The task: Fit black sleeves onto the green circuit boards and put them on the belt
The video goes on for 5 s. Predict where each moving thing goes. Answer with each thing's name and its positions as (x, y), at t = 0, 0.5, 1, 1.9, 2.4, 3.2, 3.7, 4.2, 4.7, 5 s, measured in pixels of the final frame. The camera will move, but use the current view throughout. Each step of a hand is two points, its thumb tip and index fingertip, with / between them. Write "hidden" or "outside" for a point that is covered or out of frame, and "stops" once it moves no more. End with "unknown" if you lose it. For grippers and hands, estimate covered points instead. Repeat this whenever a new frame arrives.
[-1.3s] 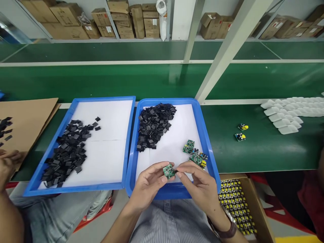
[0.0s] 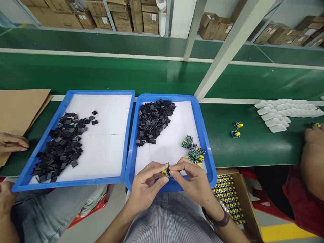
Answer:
green circuit board with yellow block: (167, 172) (168, 173) (169, 172) (229, 139) (234, 133) stops
green circuit board with yellow block: hidden hidden hidden hidden (185, 152) (164, 165) (167, 163) stops
small black sleeve: hidden hidden hidden hidden hidden (162, 128) (160, 160) (164, 164) (168, 168) (169, 170)
left hand: (168, 179)/(170, 166) (169, 180)/(171, 168) (167, 177)/(170, 164) (182, 173)/(185, 161) (185, 160)/(192, 153) (161, 169)/(165, 161) (157, 160)/(160, 162) (162, 168)/(166, 167) (167, 172)/(171, 169) (166, 171)/(168, 165)
right hand: (172, 171)/(168, 171) (174, 172)/(170, 174) (174, 180)/(173, 168) (230, 139)/(227, 139) (246, 123)/(245, 122) (163, 127)/(161, 131) (169, 166)/(159, 164) (167, 166)/(165, 160) (171, 168)/(169, 167) (173, 171)/(171, 171)

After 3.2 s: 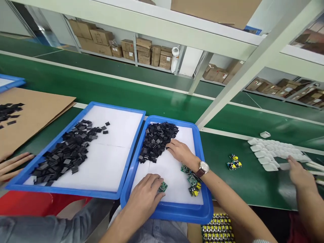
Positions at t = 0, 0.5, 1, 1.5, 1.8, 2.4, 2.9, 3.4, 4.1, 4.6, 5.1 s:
green circuit board with yellow block: (163, 186) (166, 185) (166, 185) (166, 185) (166, 185) (167, 190) (169, 190) (169, 192) (171, 197) (174, 202) (168, 196)
small black sleeve: (166, 147) (163, 178) (166, 183) (170, 188) (170, 191) (176, 191) (175, 190) (173, 190) (174, 194) (177, 198) (171, 192)
left hand: (160, 190)/(166, 181) (161, 177)/(162, 181) (163, 187)/(167, 186) (168, 192)/(173, 189) (167, 192)/(169, 185) (170, 195)/(172, 179) (172, 200)/(171, 182) (169, 198)/(173, 185) (170, 202)/(178, 190) (176, 205)/(180, 194) (170, 199)/(172, 187)
right hand: (168, 147)/(165, 150) (170, 187)/(162, 182) (168, 186)/(168, 179) (172, 189)/(171, 187) (173, 193)/(172, 192) (179, 192)/(178, 189) (177, 192)/(177, 188) (175, 193)/(175, 193) (175, 194)/(174, 196) (178, 198)/(179, 199) (176, 202)/(177, 189)

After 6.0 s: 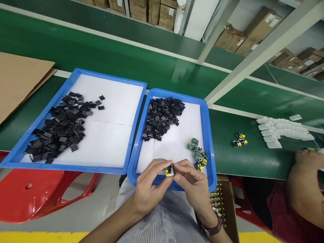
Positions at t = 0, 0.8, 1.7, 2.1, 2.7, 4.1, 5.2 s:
green circuit board with yellow block: (170, 171) (181, 185) (221, 152) (250, 146) stops
green circuit board with yellow block: hidden hidden hidden (199, 160) (169, 163) (168, 162) (178, 166)
small black sleeve: hidden hidden hidden hidden (178, 124) (197, 162) (182, 167)
left hand: (172, 175)/(174, 165) (180, 197)/(187, 180) (190, 169)/(196, 156) (191, 168)/(202, 165) (165, 167)/(174, 162) (168, 166)/(171, 155) (174, 175)/(177, 165)
right hand: (176, 178)/(177, 168) (180, 194)/(180, 175) (221, 153)/(220, 148) (251, 139)/(250, 137) (178, 127)/(176, 124) (198, 162)/(198, 159) (183, 169)/(184, 168)

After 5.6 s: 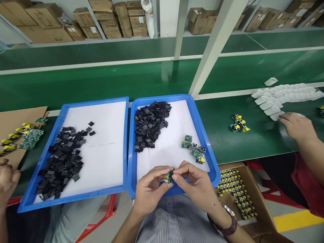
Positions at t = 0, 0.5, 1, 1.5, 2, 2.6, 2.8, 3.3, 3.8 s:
green circuit board with yellow block: (169, 177) (170, 178) (170, 181) (175, 183) (173, 182) (170, 184) (195, 155) (246, 124) (246, 133)
small black sleeve: (173, 175) (173, 176) (173, 179) (178, 180) (176, 177) (172, 179) hidden hidden hidden
left hand: (172, 184)/(171, 171) (173, 185)/(172, 172) (171, 185)/(174, 176) (175, 186)/(178, 176) (174, 187)/(177, 176) (172, 185)/(171, 176) (180, 176)/(175, 160) (189, 166)/(193, 157) (183, 166)/(191, 166)
right hand: (175, 176)/(174, 176) (175, 177)/(175, 178) (176, 178)/(175, 181) (180, 183)/(178, 175) (180, 187)/(178, 175) (172, 193)/(173, 181) (200, 157)/(199, 154) (247, 118)/(252, 114) (184, 140)/(179, 134)

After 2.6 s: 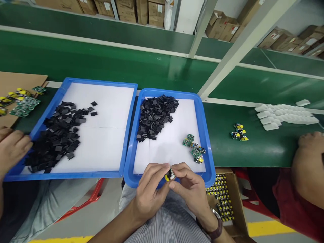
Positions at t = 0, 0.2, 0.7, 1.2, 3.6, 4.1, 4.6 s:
green circuit board with yellow block: (170, 175) (194, 153) (244, 133) (244, 138) stops
green circuit board with yellow block: hidden hidden hidden (190, 154) (159, 166) (158, 169) (157, 172)
left hand: (169, 178)/(173, 168) (177, 171)/(176, 154) (185, 163)/(191, 155) (181, 161)/(188, 163) (167, 173)/(168, 158) unknown
right hand: (169, 184)/(172, 173) (199, 155)/(198, 153) (247, 128)/(251, 125) (186, 137)/(182, 131) unknown

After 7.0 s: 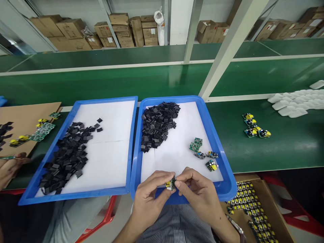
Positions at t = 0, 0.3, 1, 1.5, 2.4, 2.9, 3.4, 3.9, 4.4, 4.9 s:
green circuit board with yellow block: (171, 184) (171, 182) (171, 182) (172, 182) (172, 183) (172, 190) (170, 194) (258, 137) stops
green circuit board with yellow block: hidden hidden hidden hidden hidden hidden hidden (195, 144) (195, 138) (172, 174)
small black sleeve: (174, 181) (173, 180) (174, 180) (174, 180) (176, 182) (176, 185) (172, 188) hidden hidden hidden
left hand: (174, 189)/(175, 178) (174, 188)/(175, 175) (173, 187)/(176, 175) (172, 187)/(177, 177) (172, 190)/(177, 178) (173, 192)/(177, 179) (172, 194)/(175, 184) (181, 176)/(190, 167) (193, 151)/(202, 144) (175, 177)/(182, 165)
right hand: (177, 182)/(177, 184) (177, 181)/(176, 184) (177, 180)/(176, 184) (177, 180)/(176, 184) (178, 184)/(175, 180) (181, 190)/(175, 181) (172, 200)/(171, 191) (262, 135)/(259, 133) (235, 117)/(238, 109) (172, 144)/(167, 139)

